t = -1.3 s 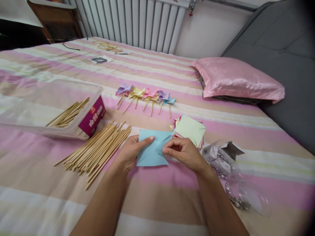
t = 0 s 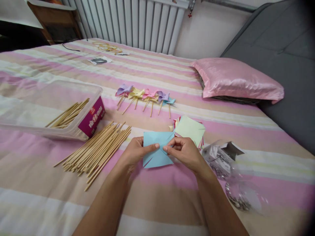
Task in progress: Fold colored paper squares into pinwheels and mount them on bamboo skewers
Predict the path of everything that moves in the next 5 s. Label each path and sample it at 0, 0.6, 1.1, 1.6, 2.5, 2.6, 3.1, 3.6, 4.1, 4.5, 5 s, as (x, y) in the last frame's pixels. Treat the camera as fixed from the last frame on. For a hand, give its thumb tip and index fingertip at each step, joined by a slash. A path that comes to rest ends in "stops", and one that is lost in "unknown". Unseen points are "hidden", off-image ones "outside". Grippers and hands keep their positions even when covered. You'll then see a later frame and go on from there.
light blue pinwheel paper: (158, 149) (158, 148) (157, 141) (166, 143) (166, 152) (165, 152) (152, 139) (156, 143) (158, 141) stops
left hand: (162, 144)/(162, 143) (162, 145)/(159, 141) (161, 138)/(157, 135) (164, 141)/(163, 141) (170, 149)/(167, 150) (169, 148)/(166, 150) (153, 136)/(150, 137) (158, 139)/(156, 140) (160, 140)/(158, 142) (161, 140)/(159, 144) (163, 140)/(161, 144)
right hand: (163, 147)/(167, 151) (162, 147)/(167, 150) (163, 142)/(165, 131) (172, 140)/(170, 139) (167, 147)/(167, 147) (167, 146)/(167, 145) (173, 144)/(169, 137) (165, 150)/(162, 149) (163, 144)/(164, 148) (164, 142)/(167, 147) (164, 143)/(167, 147)

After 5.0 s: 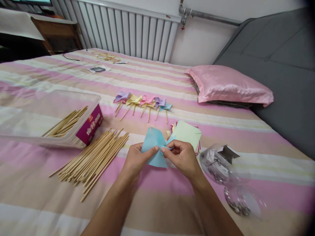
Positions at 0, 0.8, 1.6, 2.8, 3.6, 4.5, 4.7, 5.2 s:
light blue pinwheel paper: (158, 147) (159, 147) (161, 157) (159, 154) (159, 153) (158, 151) (160, 152) (161, 152)
left hand: (160, 146)/(158, 150) (160, 145)/(159, 146) (165, 153)/(163, 152) (162, 150)/(162, 147) (162, 149)/(162, 148) (162, 149)/(159, 149) (163, 150)/(162, 148) (164, 152)/(163, 149)
right hand: (161, 149)/(165, 153) (162, 145)/(170, 133) (162, 155)/(164, 138) (164, 150)/(160, 150) (164, 148)/(162, 150) (163, 148)/(172, 127) (164, 149)/(170, 129) (164, 150)/(169, 131)

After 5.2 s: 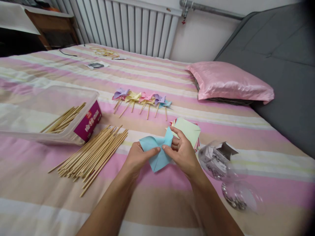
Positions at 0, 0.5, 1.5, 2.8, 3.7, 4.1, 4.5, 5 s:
light blue pinwheel paper: (159, 149) (156, 147) (150, 142) (156, 139) (152, 140) (156, 141) (163, 141) (164, 152)
left hand: (163, 148)/(162, 146) (158, 145)/(156, 144) (150, 139)/(148, 138) (156, 141)/(154, 139) (152, 138)/(150, 136) (156, 140)/(156, 138) (163, 145)/(162, 142) (166, 151)/(159, 157)
right hand: (163, 146)/(168, 128) (161, 146)/(168, 126) (156, 152)/(153, 150) (161, 143)/(161, 146) (159, 143)/(171, 130) (157, 143)/(158, 142) (164, 140)/(166, 143) (165, 151)/(172, 153)

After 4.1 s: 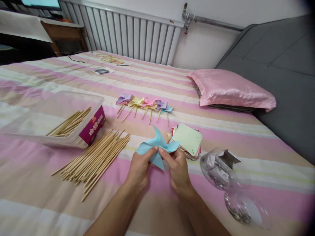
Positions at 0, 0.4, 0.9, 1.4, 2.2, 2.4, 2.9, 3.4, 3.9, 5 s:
light blue pinwheel paper: (158, 147) (165, 148) (166, 158) (165, 161) (149, 147) (150, 148) (153, 146) (156, 145) stops
left hand: (159, 146)/(159, 144) (166, 151)/(165, 148) (168, 158)/(161, 164) (171, 163)/(167, 162) (148, 145)/(146, 145) (150, 146)/(149, 147) (153, 146)/(152, 149) (155, 147)/(155, 149) (158, 150)/(158, 146) (156, 147)/(156, 150)
right hand: (160, 149)/(161, 148) (167, 146)/(169, 150) (168, 158)/(174, 159) (166, 160)/(166, 161) (157, 166)/(151, 162) (155, 164)/(152, 161) (155, 155)/(157, 155) (158, 151)/(159, 154) stops

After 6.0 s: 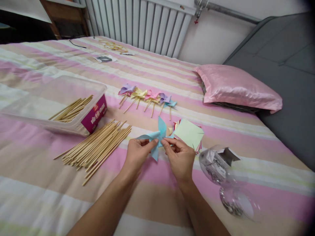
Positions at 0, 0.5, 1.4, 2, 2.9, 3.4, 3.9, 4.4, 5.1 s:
light blue pinwheel paper: (159, 138) (160, 137) (155, 137) (156, 133) (156, 134) (155, 134) (145, 131) stops
left hand: (160, 140)/(160, 143) (161, 141)/(161, 141) (156, 138)/(155, 141) (156, 135)/(153, 134) (156, 135)/(154, 137) (155, 136)/(153, 138) (145, 133)/(145, 136) (144, 133)/(144, 136) (146, 134)/(147, 137)
right hand: (164, 141)/(163, 140) (164, 141)/(163, 140) (174, 137)/(175, 134) (206, 140)/(202, 141) (222, 163)/(218, 156) (225, 157)/(220, 152) (166, 148)/(161, 147) (169, 147)/(164, 146) (166, 152)/(163, 151)

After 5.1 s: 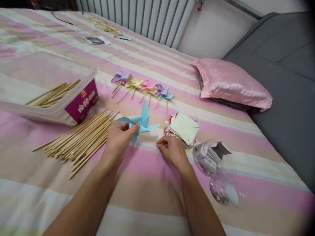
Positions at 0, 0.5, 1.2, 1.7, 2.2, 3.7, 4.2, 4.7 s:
light blue pinwheel paper: (140, 125) (145, 126) (158, 131) (158, 132) (159, 132) stops
small metal thumbtack: (157, 144) (158, 145) (156, 138) stops
left hand: (140, 126)/(141, 129) (146, 127)/(146, 129) (158, 135)/(155, 140) (160, 137)/(160, 136) (161, 138)/(159, 139) (159, 137)/(154, 147) (159, 136)/(154, 145) (160, 136)/(158, 137)
right hand: (160, 145)/(157, 145) (163, 144)/(159, 146) (157, 139)/(157, 137) (158, 139)/(158, 137) (160, 137)/(161, 138) (159, 137)/(157, 135) stops

